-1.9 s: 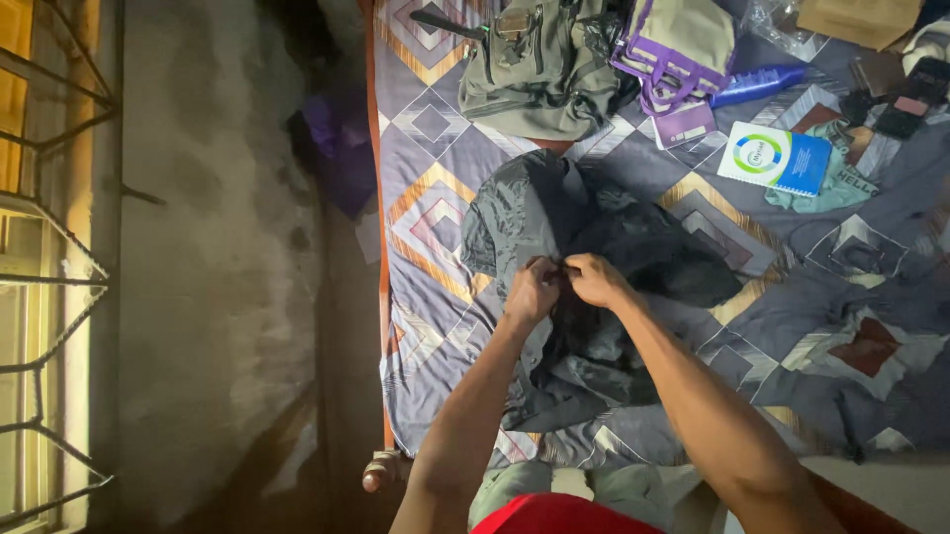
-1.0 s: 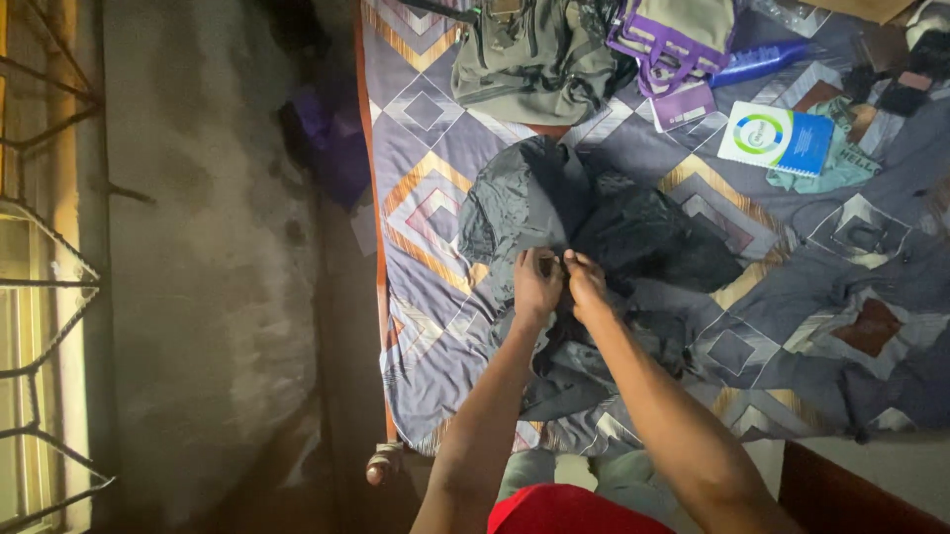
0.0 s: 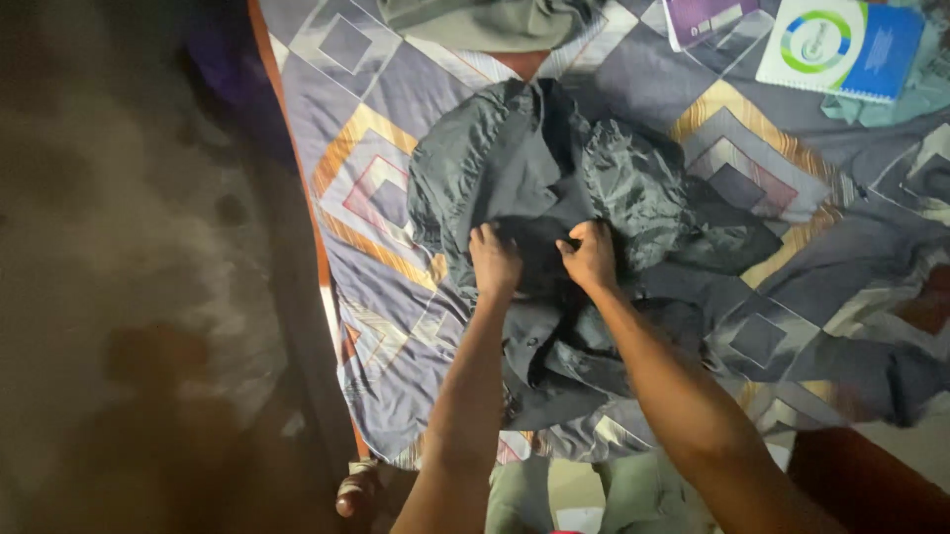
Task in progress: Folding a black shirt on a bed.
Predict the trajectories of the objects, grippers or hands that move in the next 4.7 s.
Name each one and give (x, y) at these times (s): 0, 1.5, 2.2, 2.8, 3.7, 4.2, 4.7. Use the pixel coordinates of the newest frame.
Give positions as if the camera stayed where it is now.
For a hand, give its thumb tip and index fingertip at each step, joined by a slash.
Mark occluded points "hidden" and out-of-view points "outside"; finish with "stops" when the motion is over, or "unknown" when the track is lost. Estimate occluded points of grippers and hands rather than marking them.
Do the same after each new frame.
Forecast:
black button-up shirt: (561, 255) (569, 279) (571, 282) (575, 291) (568, 277) (576, 261) (571, 258)
left hand: (514, 243)/(496, 225) (538, 234)/(527, 227) (528, 249)/(528, 235) (541, 262)/(535, 239) (527, 250)/(523, 231) (552, 215)/(544, 198) (514, 210)/(506, 209)
right hand: (561, 243)/(576, 232) (558, 218)/(558, 226) (548, 232)/(555, 237) (560, 247)/(549, 249) (554, 230)/(562, 224) (590, 222)/(591, 212) (549, 217)/(566, 206)

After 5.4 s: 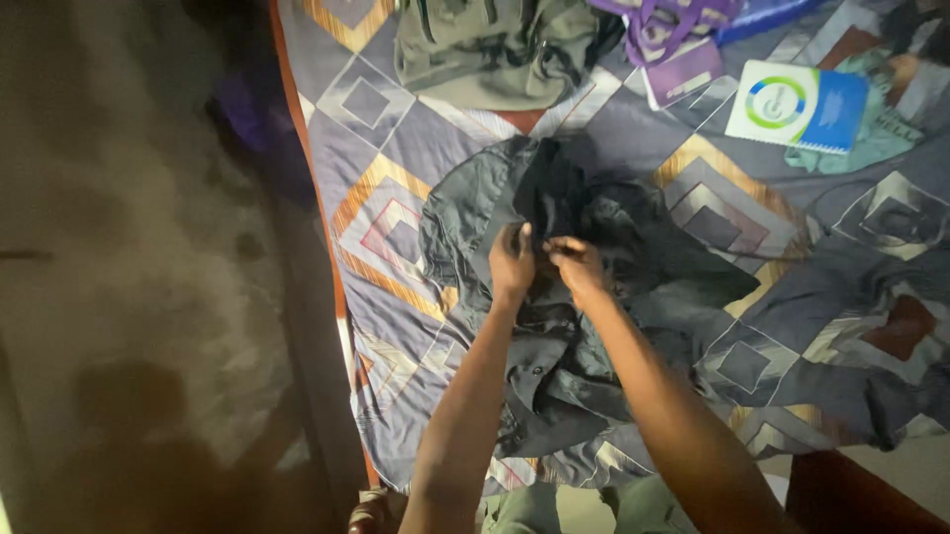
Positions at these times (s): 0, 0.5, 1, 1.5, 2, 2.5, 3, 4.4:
black button-up shirt: (564, 294) (569, 306) (566, 306) (565, 308) (566, 307) (566, 306) (572, 320) (575, 313)
left hand: (528, 224)/(524, 229) (541, 250)/(538, 241) (533, 262)/(534, 244) (524, 266)/(529, 247) (540, 269)/(530, 242) (540, 269)/(535, 263) (560, 228)/(536, 219) (528, 220)/(512, 225)
right hand: (550, 256)/(545, 244) (557, 240)/(557, 249) (550, 243)/(550, 252) (542, 252)/(543, 259) (546, 260)/(546, 263) (565, 244)/(569, 246) (554, 257)/(566, 252) (598, 194)/(590, 184)

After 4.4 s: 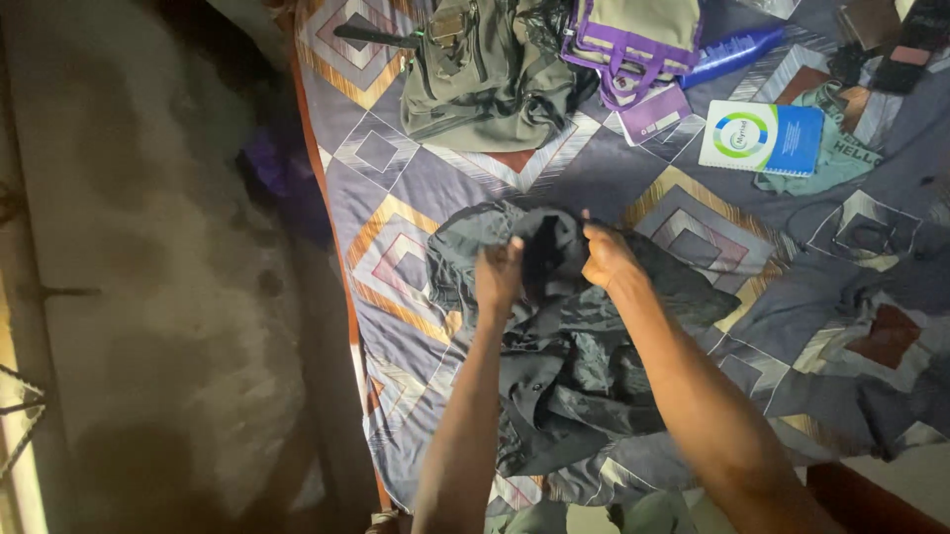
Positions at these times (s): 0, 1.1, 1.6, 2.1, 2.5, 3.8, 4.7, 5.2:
black button-up shirt: (564, 326) (573, 325) (569, 318) (567, 320) (572, 322) (556, 299) (557, 281) (574, 312)
left hand: (515, 241)/(502, 247) (516, 243)/(509, 226) (519, 234)/(505, 216) (572, 247)/(559, 223) (582, 260)/(576, 238) (416, 232)/(399, 229) (483, 404)/(477, 412) (477, 455)/(458, 448)
right hand: (579, 218)/(572, 209) (585, 257)/(595, 247) (590, 237)/(591, 239) (610, 217)/(579, 218) (612, 211)/(598, 205) (666, 180)/(672, 146) (637, 373)/(659, 332) (701, 414)/(717, 390)

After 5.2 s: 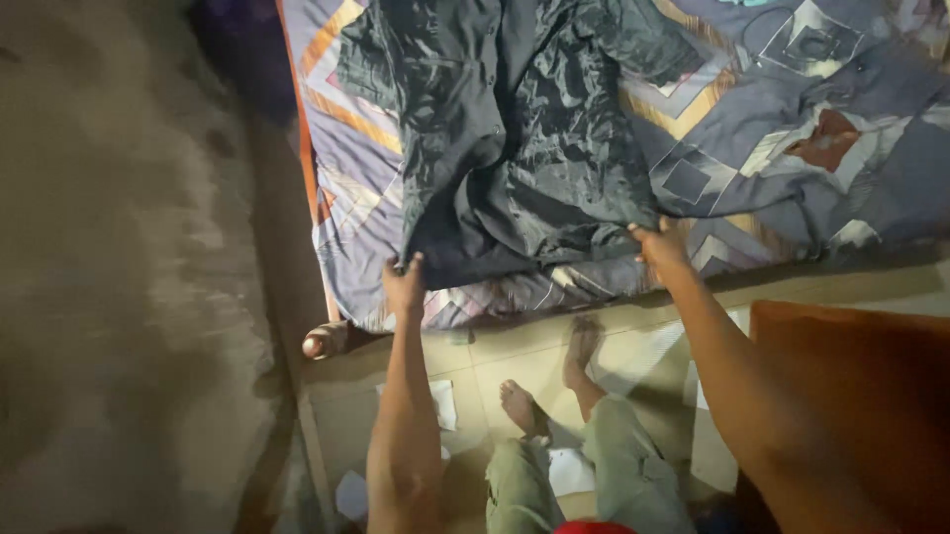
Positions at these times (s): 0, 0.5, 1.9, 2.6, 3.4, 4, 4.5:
black button-up shirt: (517, 111) (503, 135) (508, 151) (510, 139) (504, 122) (534, 91) (535, 82)
left hand: (418, 255)/(400, 256) (456, 277)/(447, 258) (402, 278)/(401, 278) (471, 260)/(451, 243) (582, 78)/(554, 58) (606, 33)/outside (586, 16)/(581, 2)
right hand: (632, 224)/(650, 212) (552, 255)/(552, 230) (560, 224)/(573, 233) (550, 264)/(537, 231) (644, 70)/(641, 54) (698, 2)/outside (719, 15)/(733, 8)

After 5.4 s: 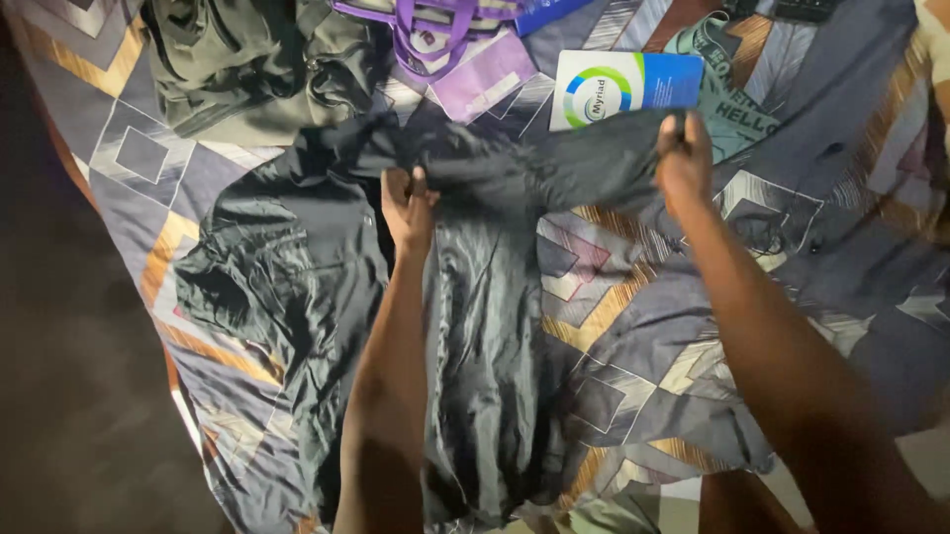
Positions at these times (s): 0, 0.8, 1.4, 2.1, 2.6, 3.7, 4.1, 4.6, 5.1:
black button-up shirt: (404, 319) (412, 290) (402, 306) (419, 359) (375, 386) (346, 314) (370, 303) (337, 325) (377, 317)
left hand: (418, 171)/(411, 181) (547, 232)/(542, 186) (446, 315)/(437, 318) (522, 448)/(523, 419) (391, 412)/(382, 398) (135, 292)/(138, 273) (223, 277)/(230, 276) (209, 255)/(190, 235) (363, 232)/(352, 200)
right hand: (671, 116)/(665, 122) (622, 143)/(649, 132) (532, 288)/(554, 268) (572, 414)/(586, 402) (423, 421)/(423, 409) (310, 295)/(306, 263) (289, 291)/(296, 265) (342, 279)/(356, 256) (461, 219)/(469, 205)

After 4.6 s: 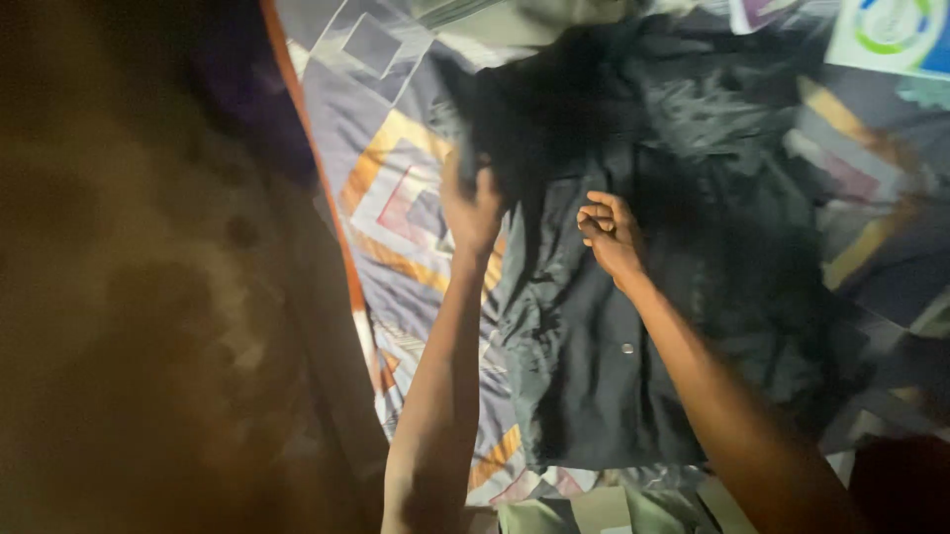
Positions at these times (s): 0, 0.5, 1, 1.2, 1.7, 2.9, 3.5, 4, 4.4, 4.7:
black button-up shirt: (653, 245) (673, 246) (639, 247) (639, 246) (601, 276) (573, 239) (590, 275) (607, 284) (610, 296) (617, 328)
left hand: (482, 165)/(464, 142) (648, 156)/(646, 118) (690, 153)/(676, 109) (685, 127)/(657, 99) (516, 136)/(520, 118) (503, 120)/(499, 103) (552, 240)/(545, 200) (581, 359)/(586, 347) (631, 378)/(609, 352) (623, 400)/(605, 375)
right hand: (580, 216)/(591, 194) (734, 157)/(750, 140) (723, 133)/(765, 129) (741, 125)/(739, 120) (558, 157)/(587, 119) (535, 113)/(549, 69) (609, 224)/(621, 196) (641, 368)/(670, 318) (671, 363)/(697, 331) (664, 386)/(683, 379)

